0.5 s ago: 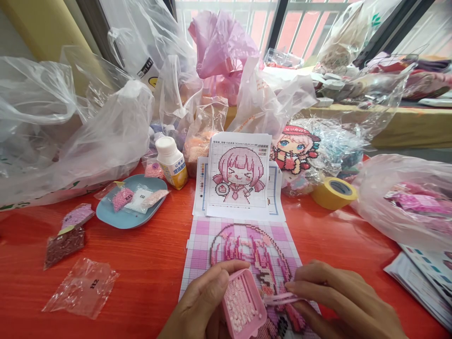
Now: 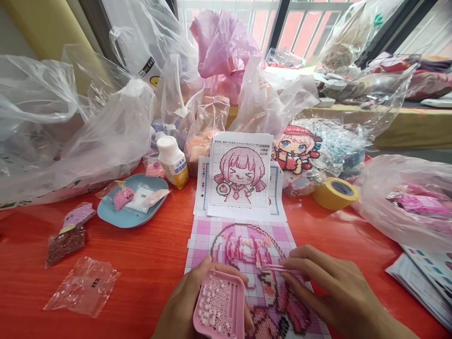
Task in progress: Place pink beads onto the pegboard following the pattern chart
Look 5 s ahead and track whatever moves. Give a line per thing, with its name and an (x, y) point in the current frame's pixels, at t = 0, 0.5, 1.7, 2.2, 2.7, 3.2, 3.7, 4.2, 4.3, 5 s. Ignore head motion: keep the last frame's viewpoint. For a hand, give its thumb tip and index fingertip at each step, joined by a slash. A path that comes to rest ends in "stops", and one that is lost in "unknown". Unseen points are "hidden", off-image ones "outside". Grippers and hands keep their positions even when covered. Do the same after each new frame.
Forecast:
pink bead tray: (220, 305) (230, 300) (231, 298) (233, 296) (234, 291) (242, 300) (246, 306) (248, 307) (245, 306) (232, 302)
pink tweezers: (278, 267) (286, 258) (277, 270) (275, 269) (276, 269) (283, 296) (275, 304) (282, 300) (281, 289) (278, 270)
left hand: (218, 254)/(246, 282) (216, 252)/(244, 266) (221, 256)/(244, 265) (221, 254)/(243, 261) (217, 252)/(241, 255) (228, 262)/(246, 263) (231, 273)/(250, 269) (233, 272)/(252, 269) (234, 270)/(252, 269) (230, 261)/(246, 272)
right hand: (289, 272)/(283, 269) (294, 262)/(288, 259) (289, 274)/(284, 271) (288, 274)/(282, 269) (288, 272)/(281, 267) (302, 289)/(292, 289) (298, 298)/(281, 295) (306, 299)/(293, 296) (309, 288)/(296, 284) (290, 275)/(282, 270)

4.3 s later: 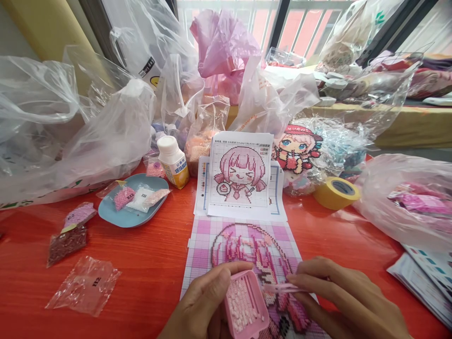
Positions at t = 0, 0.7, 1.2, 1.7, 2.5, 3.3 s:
pink bead tray: (246, 305) (233, 302) (234, 299) (239, 295) (248, 305) (227, 294)
pink tweezers: (282, 288) (278, 270) (278, 270) (285, 279) (276, 305) (278, 269)
left hand: (234, 269)/(253, 268) (231, 261)/(246, 271) (224, 253)/(247, 267) (220, 255)/(246, 262) (236, 270)/(255, 269) (218, 257)/(238, 274)
right hand: (309, 287)/(296, 284) (290, 274)/(283, 270) (288, 274)/(283, 269) (302, 280)/(294, 275) (299, 303)/(283, 302) (295, 276)/(285, 269)

